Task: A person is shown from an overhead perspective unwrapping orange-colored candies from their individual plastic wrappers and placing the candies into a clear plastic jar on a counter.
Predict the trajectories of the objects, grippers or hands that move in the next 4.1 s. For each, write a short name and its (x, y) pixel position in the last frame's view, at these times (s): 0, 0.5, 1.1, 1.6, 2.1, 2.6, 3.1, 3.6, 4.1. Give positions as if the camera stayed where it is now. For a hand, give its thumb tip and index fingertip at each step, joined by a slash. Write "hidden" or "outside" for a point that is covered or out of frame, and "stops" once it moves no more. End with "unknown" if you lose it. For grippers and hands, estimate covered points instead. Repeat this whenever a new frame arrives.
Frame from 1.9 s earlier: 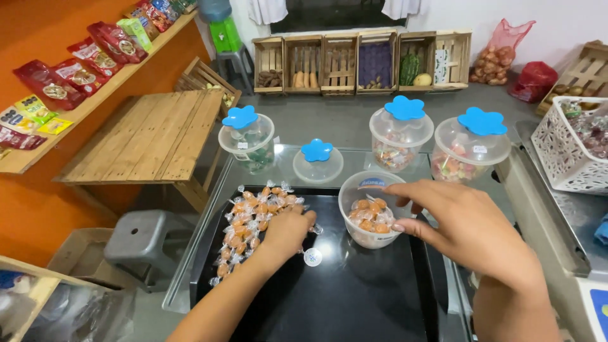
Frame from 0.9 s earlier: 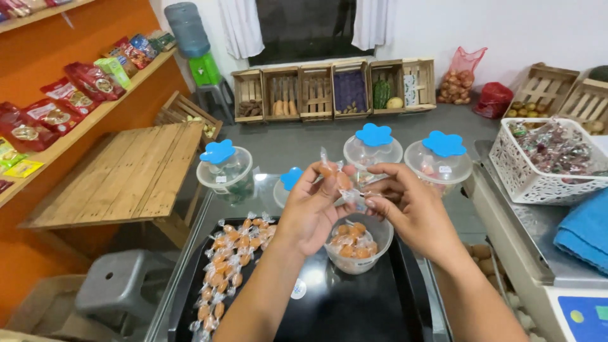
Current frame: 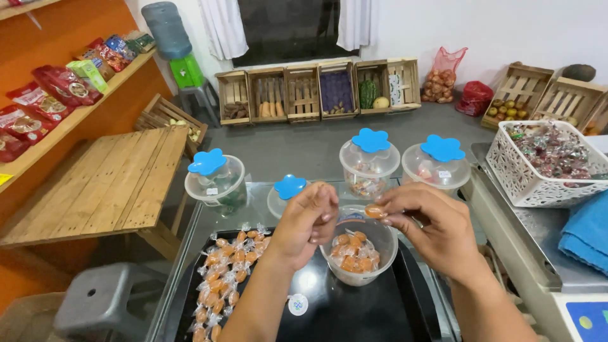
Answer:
bunch of wrapped orange candies: (374, 212) (359, 207) (362, 231) (359, 265) (353, 225) (361, 294) (322, 227) (339, 237) (354, 256)
left hand: (325, 184)/(329, 202) (365, 216)/(367, 217) (362, 239)/(375, 221) (344, 270)/(364, 267) (353, 232)/(347, 227) (362, 275)/(362, 296) (326, 241)/(335, 205) (339, 253)/(356, 214) (354, 243)/(360, 251)
right hand: (378, 217)/(378, 209) (376, 219)/(373, 215) (373, 240)/(381, 243) (368, 285)/(354, 243) (360, 221)/(364, 217) (368, 291)/(371, 298) (359, 222)/(347, 198) (358, 230)/(351, 228) (361, 232)/(352, 243)

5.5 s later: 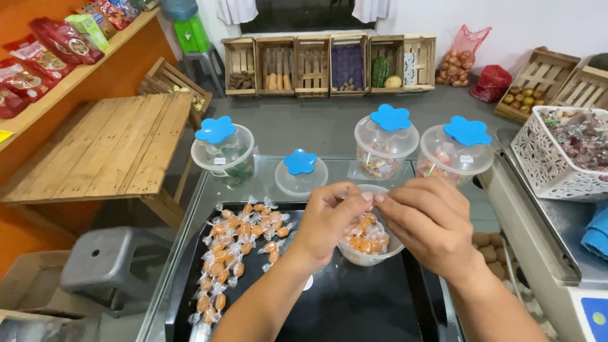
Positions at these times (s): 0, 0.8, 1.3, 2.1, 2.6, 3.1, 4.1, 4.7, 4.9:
bunch of wrapped orange candies: (371, 198) (364, 206) (372, 217) (367, 217) (368, 202) (377, 225) (378, 212) hidden hidden
left hand: (374, 195)/(364, 213) (365, 210)/(368, 201) (389, 247)/(369, 201) (381, 227)/(379, 214) (371, 210)/(364, 199) (377, 199)/(360, 235) (375, 222)/(371, 212) (329, 182)/(326, 183) (289, 233)/(287, 214)
right hand: (381, 202)/(377, 203) (380, 229)/(379, 193) (393, 213)/(391, 209) (393, 225)/(381, 214) (386, 217)/(384, 199) (400, 232)/(385, 231) (395, 208)/(391, 199) (389, 226)/(378, 200) (395, 236)/(383, 207)

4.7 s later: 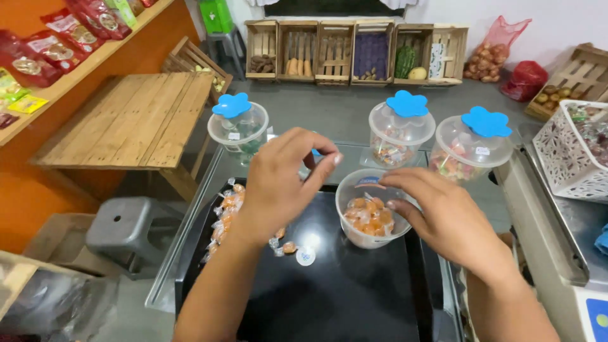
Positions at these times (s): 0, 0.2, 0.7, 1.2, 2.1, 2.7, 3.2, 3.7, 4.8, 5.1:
bunch of wrapped orange candies: (284, 242) (284, 242) (290, 235) (364, 219) (408, 166) (380, 169) (385, 181) (361, 179) (381, 183) (385, 177)
left hand: (335, 156)/(331, 157) (294, 208)/(294, 191) (295, 241)/(286, 234) (352, 228)/(359, 200) (389, 170)/(402, 163) (386, 179)/(380, 168) (394, 186)/(369, 197) (347, 153)/(375, 151) (388, 204)/(379, 174) (392, 195)/(369, 169)
right hand: (391, 206)/(382, 180) (395, 215)/(387, 187) (390, 230)/(379, 197) (406, 216)/(397, 186) (406, 174)/(407, 196) (409, 201)/(420, 173) (405, 188)/(409, 187) (393, 192)/(390, 164) (398, 186)/(391, 190) (382, 214)/(390, 168)

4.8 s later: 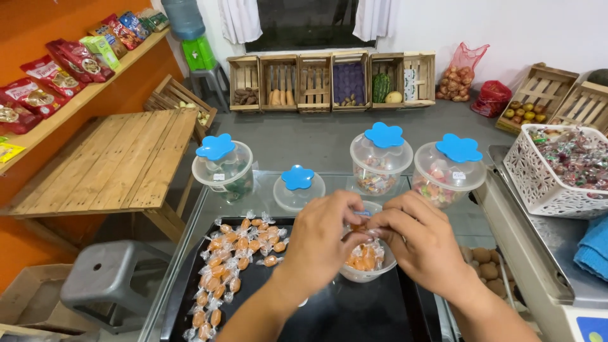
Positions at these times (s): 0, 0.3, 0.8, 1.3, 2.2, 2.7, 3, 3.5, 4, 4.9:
bunch of wrapped orange candies: (360, 224) (363, 221) (382, 236) (362, 233) hidden hidden hidden hidden hidden hidden
bunch of wrapped orange candies: hidden hidden hidden (273, 239) (279, 239) (281, 239) (345, 230) (393, 213) (379, 215) (373, 218)
left hand: (372, 238)/(359, 211) (373, 231)/(349, 207) (376, 247)/(364, 254) (366, 229)/(370, 212) (270, 243)/(279, 234) (290, 228)/(287, 232) (344, 223)/(343, 219) (382, 221)/(382, 190) (349, 220)/(350, 223) (362, 215)/(347, 203)
right hand: (379, 222)/(372, 226) (365, 253)/(368, 207) (396, 239)/(387, 225) (386, 242)/(363, 232) (388, 274)/(364, 237) (379, 262)/(357, 227) (357, 287)/(359, 180) (385, 223)/(366, 187) (379, 216)/(380, 217) (391, 222)/(397, 240)

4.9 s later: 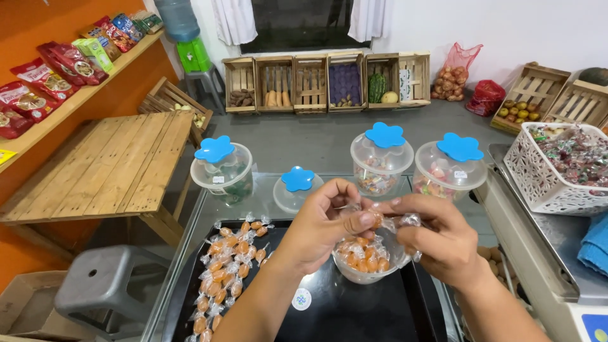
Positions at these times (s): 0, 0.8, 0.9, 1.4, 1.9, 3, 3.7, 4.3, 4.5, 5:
bunch of wrapped orange candies: (385, 220) (417, 215) (418, 208) (397, 215) (382, 227) (411, 220) (378, 223) hidden hidden hidden
bunch of wrapped orange candies: hidden hidden hidden hidden (285, 264) (285, 264) (285, 264) (285, 264) (299, 259) (332, 248)
left hand: (372, 217)/(356, 205) (361, 224)/(365, 209) (353, 231)/(362, 213) (351, 215)/(355, 197) (403, 244)/(380, 221) (385, 236)/(392, 235) (364, 215)/(377, 210) (311, 203)/(298, 194) (306, 254)/(277, 235) (273, 272)/(278, 262)
right hand: (402, 224)/(408, 243) (416, 202)/(411, 217) (426, 208)/(419, 213) (395, 224)/(387, 210) (391, 247)/(387, 211) (400, 229)/(399, 236) (390, 229)/(383, 230) (394, 251)/(382, 218) (400, 255)/(387, 219) (394, 270)/(382, 234)

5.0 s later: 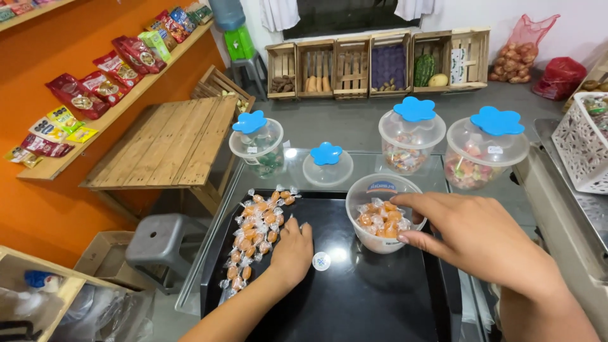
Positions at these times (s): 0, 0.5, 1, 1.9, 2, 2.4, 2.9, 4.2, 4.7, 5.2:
bunch of wrapped orange candies: (327, 194) (357, 187) (397, 158) (346, 141) (348, 141) (338, 129) (350, 145) (353, 153) (336, 169) (333, 142)
left hand: (298, 242)/(303, 233) (355, 194)/(352, 183) (398, 189)/(394, 182) (394, 198)/(394, 197) (392, 200)/(396, 196) (371, 185)/(376, 172) (371, 190)/(379, 163) (386, 200)/(383, 191) (375, 216)/(386, 217) (375, 177)/(375, 170)
right hand: (404, 236)/(396, 203) (400, 213)/(397, 180) (414, 190)/(409, 181) (399, 186)/(394, 187) (398, 185)/(394, 187) (379, 194)/(391, 168) (399, 183)/(400, 180) (397, 190)/(393, 198) (391, 195)/(376, 194) (381, 185)/(383, 177)

